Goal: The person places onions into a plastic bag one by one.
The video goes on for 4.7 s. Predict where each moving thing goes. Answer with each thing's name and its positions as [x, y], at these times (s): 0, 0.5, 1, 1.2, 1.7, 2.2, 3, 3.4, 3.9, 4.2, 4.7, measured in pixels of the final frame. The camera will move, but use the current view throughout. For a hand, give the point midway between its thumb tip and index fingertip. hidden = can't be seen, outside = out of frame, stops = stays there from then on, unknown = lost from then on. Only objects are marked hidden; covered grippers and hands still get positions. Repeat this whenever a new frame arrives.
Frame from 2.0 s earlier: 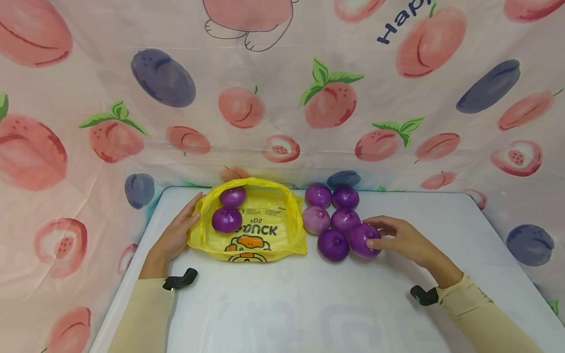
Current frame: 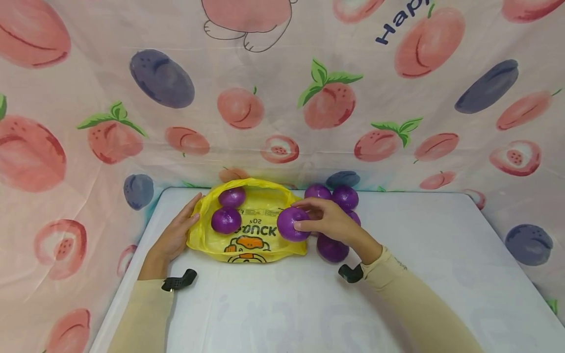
purple onion: [294, 225] [275, 225] [256, 228] [250, 229] [239, 231] [231, 233] [226, 239] [225, 240] stops
right hand: [294, 216] [276, 216] [256, 219] [249, 220] [238, 221] [231, 223] [225, 230] [224, 232] stops

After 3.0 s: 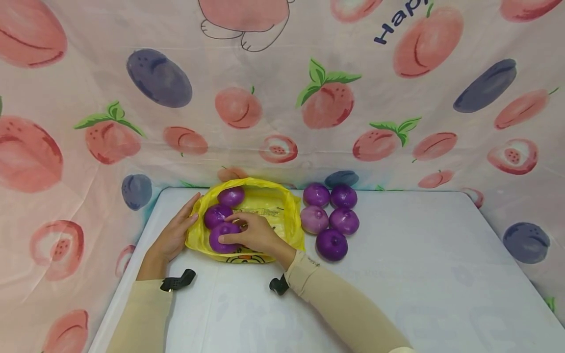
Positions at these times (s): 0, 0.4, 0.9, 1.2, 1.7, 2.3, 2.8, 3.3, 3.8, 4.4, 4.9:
right hand: [224, 229] [223, 232] [221, 234] [221, 234] [222, 234] [223, 229] [232, 220] [249, 212] [266, 203] [293, 195] [321, 194]

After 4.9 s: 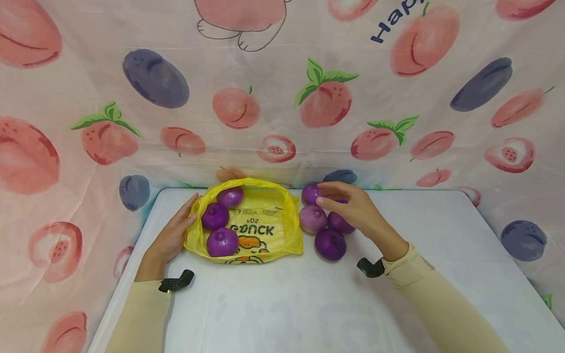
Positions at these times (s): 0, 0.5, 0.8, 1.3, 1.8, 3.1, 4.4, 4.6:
right hand: [319, 194] [334, 198] [341, 199] [345, 203] [345, 207] stops

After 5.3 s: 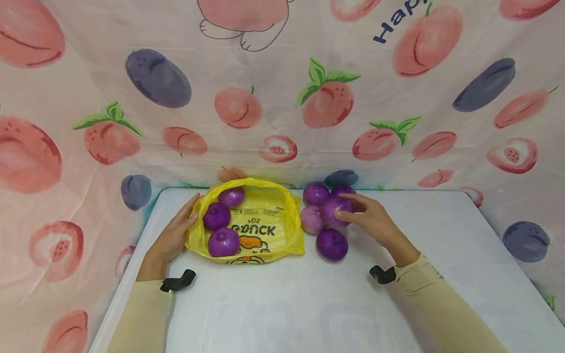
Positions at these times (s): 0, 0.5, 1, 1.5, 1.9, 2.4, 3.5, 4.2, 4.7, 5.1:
purple onion: [338, 212] [327, 208] [310, 204] [295, 203] [283, 202] [271, 203] [256, 203] stops
right hand: [339, 205] [327, 201] [310, 196] [294, 194] [282, 193] [271, 195] [254, 194] stops

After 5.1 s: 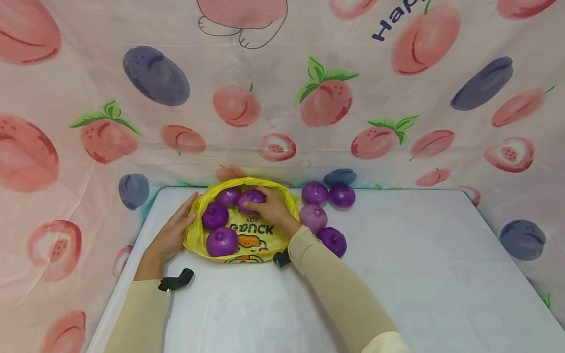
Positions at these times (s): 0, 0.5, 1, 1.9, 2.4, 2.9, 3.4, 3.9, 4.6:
right hand: [250, 195] [250, 195] [250, 193] [251, 195] [267, 189] [297, 183] [320, 183] [336, 183] [344, 187]

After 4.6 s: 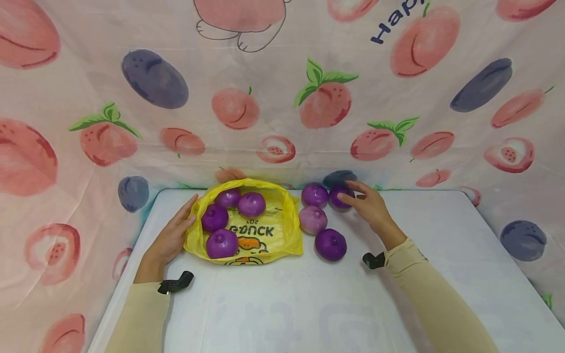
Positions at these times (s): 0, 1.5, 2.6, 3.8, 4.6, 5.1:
purple onion: [341, 197] [342, 197] [342, 198] [340, 197] [333, 190] [320, 190]
right hand: [344, 188] [345, 191] [345, 193] [343, 193] [336, 187] [324, 185]

